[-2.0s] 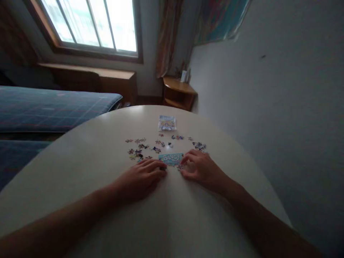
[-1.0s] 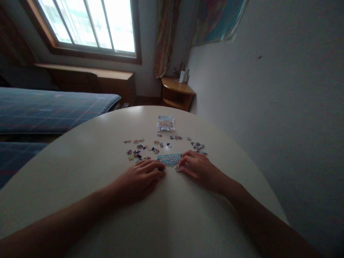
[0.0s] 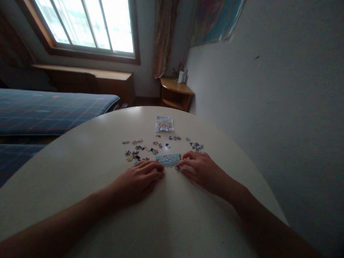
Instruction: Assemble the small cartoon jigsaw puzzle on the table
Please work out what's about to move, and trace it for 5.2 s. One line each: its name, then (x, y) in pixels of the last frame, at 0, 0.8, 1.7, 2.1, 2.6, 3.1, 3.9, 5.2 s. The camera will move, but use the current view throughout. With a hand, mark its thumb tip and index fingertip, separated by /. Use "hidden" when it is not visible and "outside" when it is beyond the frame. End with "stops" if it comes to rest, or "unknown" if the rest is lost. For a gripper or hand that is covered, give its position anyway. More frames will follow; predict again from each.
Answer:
partly assembled blue cartoon puzzle section: (168, 160) (168, 160) (168, 160) (168, 160) (168, 160) (168, 160) (169, 160) (165, 166)
left hand: (156, 179)/(164, 178) (156, 179)/(165, 177) (156, 179)/(165, 177) (155, 179)/(165, 177) (156, 179)/(165, 177) (156, 178)/(164, 177) (154, 175)/(163, 167) (154, 169)/(159, 155)
right hand: (182, 170)/(176, 167) (184, 177)/(183, 173) (177, 170)/(178, 163) (176, 167)/(176, 165) (180, 177)/(185, 180) (184, 180)/(189, 183) (196, 158)/(196, 159) (179, 170)/(175, 163)

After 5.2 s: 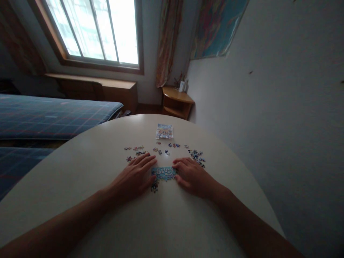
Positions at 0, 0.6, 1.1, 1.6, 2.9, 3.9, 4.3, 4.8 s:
dark patterned jigsaw piece: (160, 152) hidden hidden (161, 158) (176, 178) stops
left hand: (154, 175)/(159, 161) (163, 162)/(165, 154) (157, 158)/(161, 159) (158, 158)/(159, 158) (167, 185)/(176, 180) (164, 184)/(177, 180) stops
right hand: (177, 177)/(173, 170) (176, 177)/(172, 168) (176, 177)/(172, 169) (177, 177)/(173, 169) (178, 177)/(177, 179) (180, 177)/(180, 178) (180, 177)/(179, 178) (179, 175)/(177, 172)

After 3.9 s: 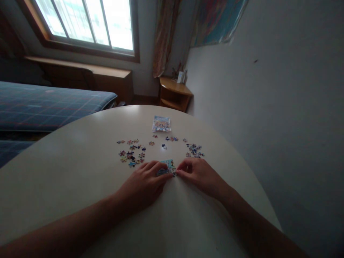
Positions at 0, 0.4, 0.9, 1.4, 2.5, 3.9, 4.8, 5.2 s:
left hand: (161, 180)/(175, 176) (161, 181)/(174, 176) (163, 179)/(176, 175) (166, 182)/(177, 176) (124, 152)/(127, 150) (120, 149)/(121, 149) (120, 144)/(121, 145) (116, 142)/(117, 141)
right hand: (177, 172)/(178, 173) (178, 172)/(177, 173) (176, 170)/(174, 167) stops

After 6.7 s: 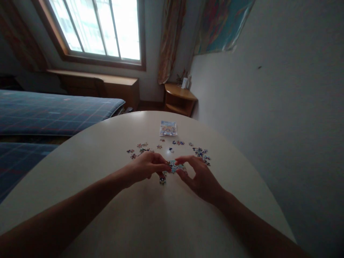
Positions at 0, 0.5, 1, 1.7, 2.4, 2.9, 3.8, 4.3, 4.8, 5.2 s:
yellowish multicolored jigsaw piece: (171, 166) (175, 174) (180, 179) (182, 181) stops
left hand: (172, 168)/(168, 170) (169, 177)/(168, 177) (167, 174)/(173, 173) stops
right hand: (179, 169)/(176, 161) (180, 174)/(173, 174) (185, 179)/(179, 182) (204, 154)/(202, 154) (197, 162)/(194, 159) (200, 153)/(198, 146) (199, 153)/(196, 147) (203, 151)/(200, 150) (177, 143)/(178, 142) (179, 149)/(179, 147)

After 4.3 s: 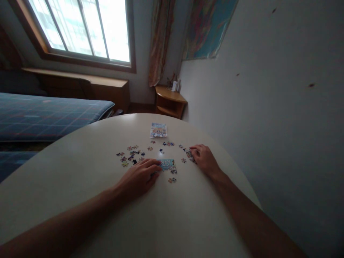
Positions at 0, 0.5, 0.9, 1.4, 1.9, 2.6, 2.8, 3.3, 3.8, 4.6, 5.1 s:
pinkish jigsaw piece: (169, 144) (169, 143) (169, 149) (170, 150) (175, 156) (179, 163) (179, 165) (171, 172) (165, 168) stops
left hand: (157, 174)/(163, 171) (158, 173)/(163, 171) (158, 173)/(163, 171) (154, 171)/(163, 168) (155, 171)/(162, 169) (154, 170)/(162, 165) (154, 169)/(162, 165) (155, 171)/(163, 165) (156, 172)/(165, 166) (158, 173)/(169, 168) (157, 174)/(168, 170)
right hand: (191, 150)/(189, 149) (168, 145)/(169, 143) (169, 150)/(169, 148) (169, 150)/(170, 146) (181, 156)/(174, 157) (181, 164)/(179, 162) (180, 167)/(180, 166) (173, 175)/(172, 172) (167, 171)/(166, 167) (169, 171)/(167, 170) (171, 172)/(165, 172)

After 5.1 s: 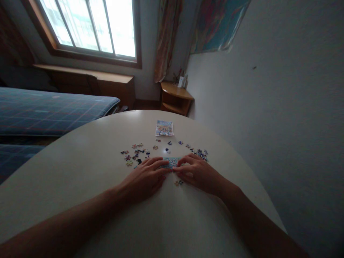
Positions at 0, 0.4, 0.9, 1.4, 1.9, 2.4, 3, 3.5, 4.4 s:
orange-pink jigsaw piece: (155, 148) (155, 148) (155, 148) (155, 148) (155, 151) (154, 154) (156, 155) (168, 167) (172, 169)
left hand: (163, 175)/(175, 171) (163, 176)/(174, 172) (164, 176)/(174, 172) (163, 172)/(170, 166) (153, 160)/(158, 149) (150, 157)/(156, 153) (154, 156)/(156, 156) (165, 168)/(165, 167) (163, 175)/(173, 171)
right hand: (178, 174)/(171, 173) (179, 176)/(172, 172) (179, 179)/(173, 174) (177, 175)/(174, 174) (178, 176)/(174, 173) (177, 176)/(174, 174) (177, 171)/(174, 171) (171, 168)/(169, 166) (176, 171)/(172, 171)

